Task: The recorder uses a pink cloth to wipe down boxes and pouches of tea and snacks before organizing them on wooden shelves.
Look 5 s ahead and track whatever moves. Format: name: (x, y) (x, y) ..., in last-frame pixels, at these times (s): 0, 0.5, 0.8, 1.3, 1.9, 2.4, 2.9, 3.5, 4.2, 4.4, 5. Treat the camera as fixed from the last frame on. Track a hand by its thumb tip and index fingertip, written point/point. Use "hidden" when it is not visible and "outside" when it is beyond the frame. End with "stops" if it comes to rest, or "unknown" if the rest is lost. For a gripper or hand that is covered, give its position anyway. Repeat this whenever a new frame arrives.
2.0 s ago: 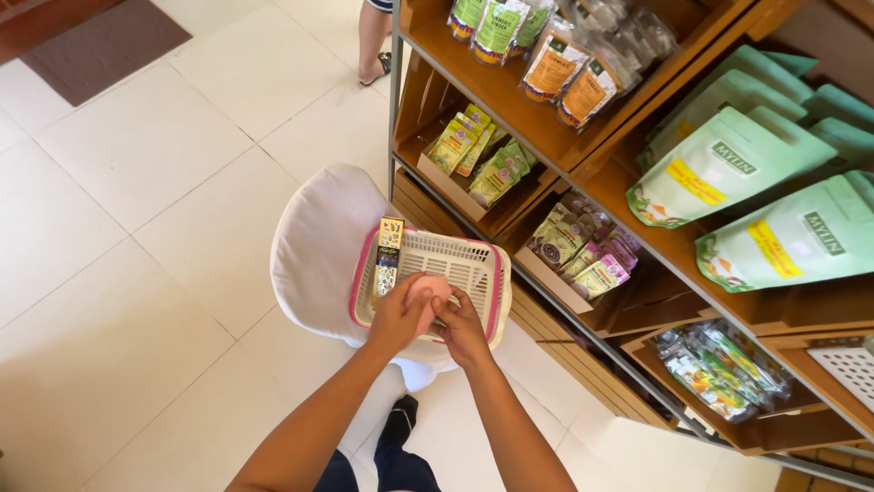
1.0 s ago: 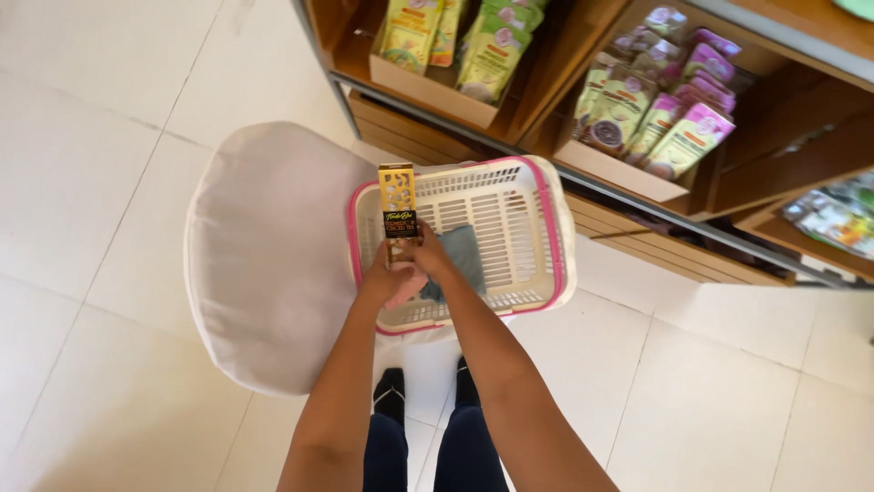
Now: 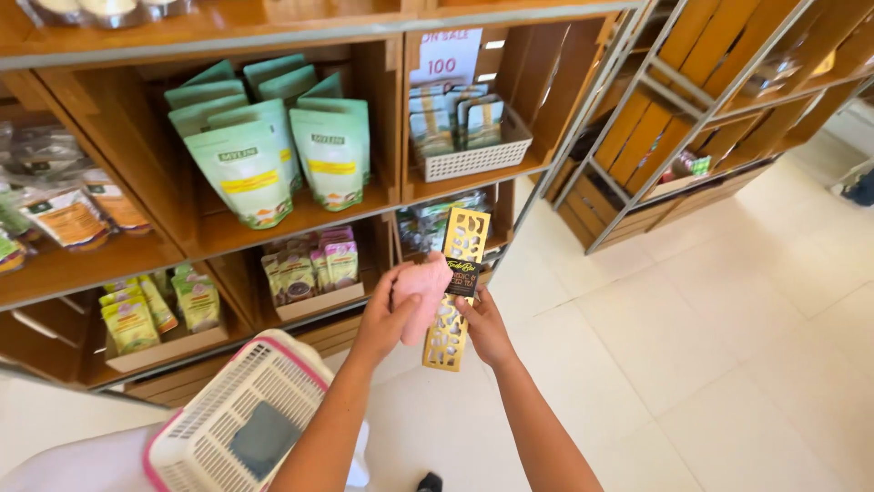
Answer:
pink cloth: (422, 294) (505, 191) (537, 138) (580, 70) (627, 74) (680, 56) (666, 86) (662, 124) (732, 109) (738, 106) (755, 105)
long gold tea box with black label: (456, 287) (530, 241) (561, 203) (573, 176) (616, 148) (651, 133) (668, 109) (713, 75) (733, 91) (735, 92) (755, 86)
left hand: (420, 300)/(410, 264) (505, 210)/(498, 165) (517, 157)/(538, 124) (555, 89)/(581, 55) (597, 84)/(627, 67) (651, 86)/(682, 53) (640, 108)/(668, 83) (634, 130)/(665, 116) (710, 115)/(723, 110) (719, 123)/(729, 109) (743, 115)/(747, 105)
right hand: (456, 299)/(462, 283) (547, 244)/(526, 238) (576, 204)/(553, 213) (593, 178)/(566, 184) (628, 149)/(597, 153) (664, 141)/(636, 140) (679, 123)/(656, 119) (717, 88)/(693, 90) (730, 102)/(722, 99) (732, 104)/(725, 99) (764, 94)/(739, 89)

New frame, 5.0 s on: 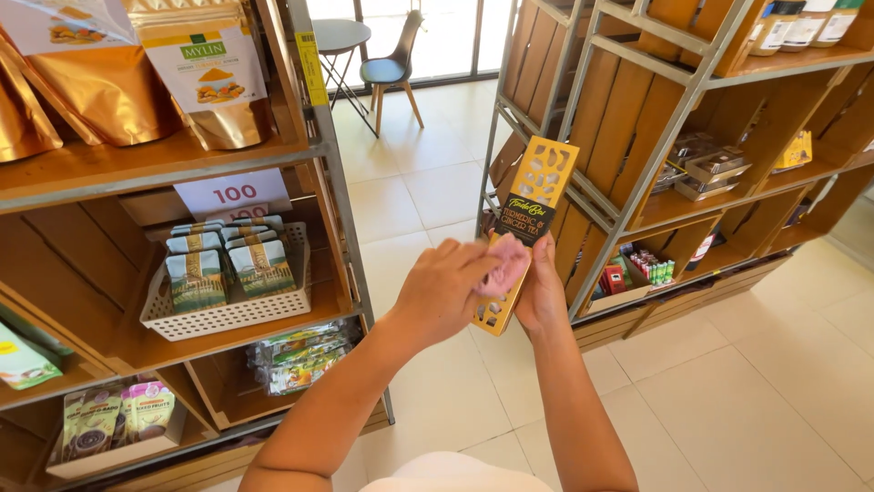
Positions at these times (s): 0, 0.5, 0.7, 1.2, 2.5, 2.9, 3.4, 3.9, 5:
pink cloth: (503, 265) (509, 311) (508, 293) (517, 202) (464, 203) (469, 212) (461, 319) (417, 341) (299, 356)
long gold tea box with black label: (523, 230) (549, 224) (529, 235) (494, 267) (459, 283) (460, 284) (477, 268) (463, 270) (362, 311)
left hand: (478, 282)/(496, 264) (479, 314)/(498, 310) (478, 301)/(499, 293) (488, 216)/(505, 200) (435, 220)/(452, 204) (440, 231)/(456, 220) (436, 336)/(455, 319) (397, 357)/(415, 335) (276, 377)/(292, 349)
right hand: (546, 239)/(536, 223) (572, 238)/(555, 228) (550, 243)/(540, 228) (520, 268)/(507, 240) (467, 289)/(462, 254) (474, 280)/(471, 247) (495, 262)/(478, 266) (464, 255)/(459, 258) (382, 327)/(363, 315)

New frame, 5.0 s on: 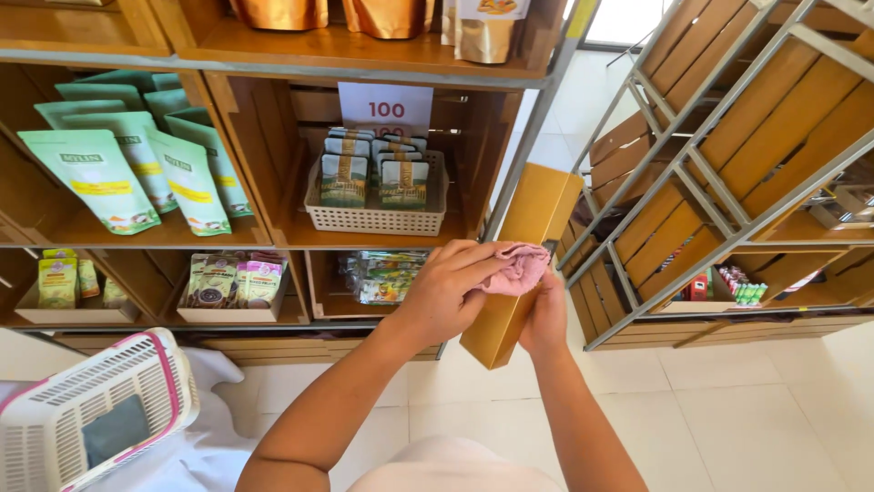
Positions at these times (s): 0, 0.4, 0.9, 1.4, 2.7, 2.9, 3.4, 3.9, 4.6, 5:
pink cloth: (513, 269) (434, 315) (330, 213) (248, 195) outside outside outside outside (2, 91) (128, 256)
long gold tea box with black label: (526, 246) (488, 251) (370, 265) (337, 212) outside outside outside outside outside outside
left hand: (486, 283)/(510, 261) (410, 329)/(436, 313) (303, 230)/(320, 206) (230, 221)/(241, 183) outside outside outside outside (21, 127)/outside (126, 281)/(91, 236)
right hand: (545, 264)/(523, 250) (505, 264)/(488, 244) (364, 324)/(387, 253) (340, 257)/(361, 193) outside outside outside outside (121, 145)/(132, 81) (158, 258)/(193, 238)

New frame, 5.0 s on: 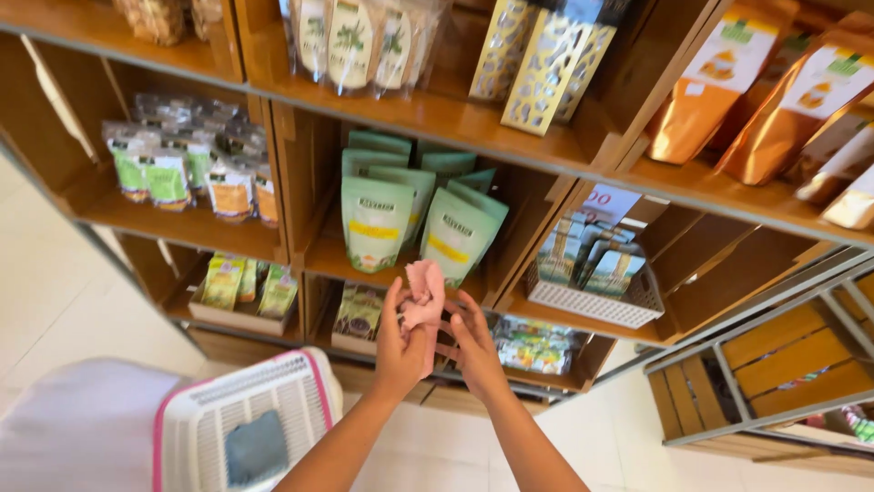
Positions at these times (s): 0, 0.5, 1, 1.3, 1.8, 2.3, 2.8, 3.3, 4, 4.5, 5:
pink cloth: (423, 303) (445, 395) (432, 441) (370, 434) (325, 428) (374, 394) (429, 395) (448, 348) (589, 426) (679, 464) (675, 337)
left hand: (416, 327)/(397, 280) (444, 428)/(434, 383) (433, 466)/(425, 421) (366, 467)/(361, 422) (303, 449)/(313, 405) (356, 423)/(368, 375) (410, 420)/(424, 376) (426, 362)/(441, 331) (566, 435)/(583, 406) (663, 484)/(672, 442) (672, 366)/(675, 309)
right hand: (454, 313)/(458, 292) (451, 398)/(447, 380) (439, 435)/(434, 419) (378, 433)/(378, 418) (338, 420)/(346, 402) (383, 384)/(385, 365) (439, 391)/(434, 363) (455, 350)/(457, 332) (600, 425)/(597, 400) (689, 459)/(677, 425) (669, 323)/(674, 309)

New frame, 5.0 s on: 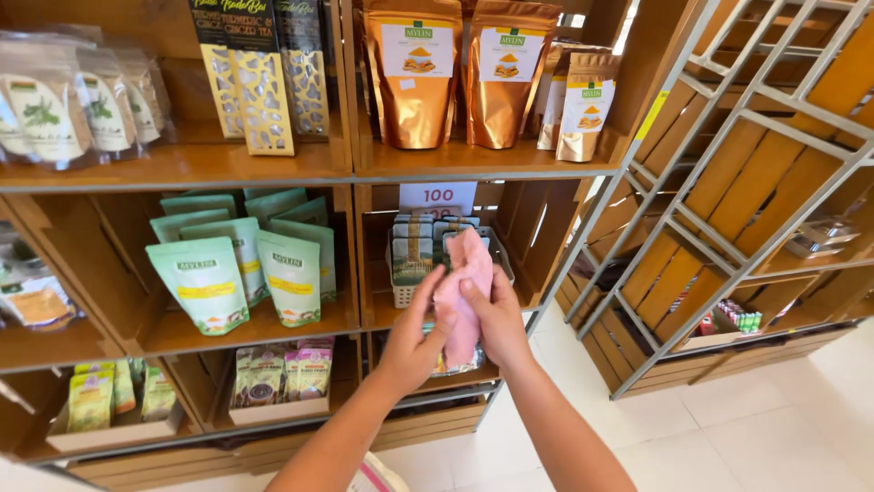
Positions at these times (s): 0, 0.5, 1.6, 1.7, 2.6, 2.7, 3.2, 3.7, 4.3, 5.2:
pink cloth: (463, 291) (485, 207) (537, 108) (513, 105) (442, 114) (439, 115) (445, 119) (467, 127) (485, 140) (450, 276)
left hand: (454, 316)/(445, 268) (479, 255)/(470, 220) (472, 129)/(465, 104) (455, 124)/(446, 98) (428, 136)/(415, 122) (433, 140)/(412, 126) (445, 152)/(444, 123) (435, 132)/(433, 95) (425, 157)/(447, 127) (467, 306)/(452, 278)
right hand: (464, 282)/(469, 268) (477, 199)/(487, 194) (510, 133)/(516, 92) (499, 135)/(492, 117) (440, 139)/(438, 119) (442, 142)/(439, 120) (460, 157)/(461, 123) (468, 160)/(465, 128) (479, 173)/(479, 145) (457, 270)/(468, 266)

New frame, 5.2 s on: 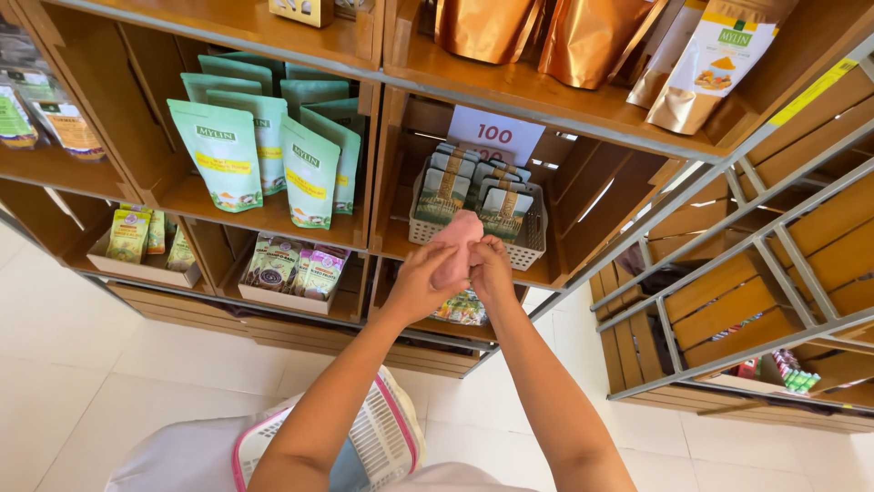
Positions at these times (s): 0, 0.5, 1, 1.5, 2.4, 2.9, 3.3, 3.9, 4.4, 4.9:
pink cloth: (456, 246) (441, 239) (430, 224) (424, 239) stops
large copper turmeric pouch: (485, 27) (485, 27) (485, 27) (485, 27) outside outside outside (499, 163) (410, 357) (353, 409)
left hand: (464, 285)/(458, 249) (420, 234)/(424, 210) (419, 223)/(421, 207) (485, 80)/(496, 64) (452, 5)/outside (450, 27)/outside (449, 52)/outside (439, 225)/(424, 181) (368, 387)/(346, 359) (324, 412)/(324, 404)
right hand: (471, 240)/(485, 239) (470, 228)/(474, 216) (460, 229)/(455, 209) (538, 92)/(539, 64) (513, 30)/(532, 1) (525, 27)/outside (551, 37)/(551, 18) (528, 201)/(533, 176) (429, 380)/(437, 367) (367, 426)/(375, 418)

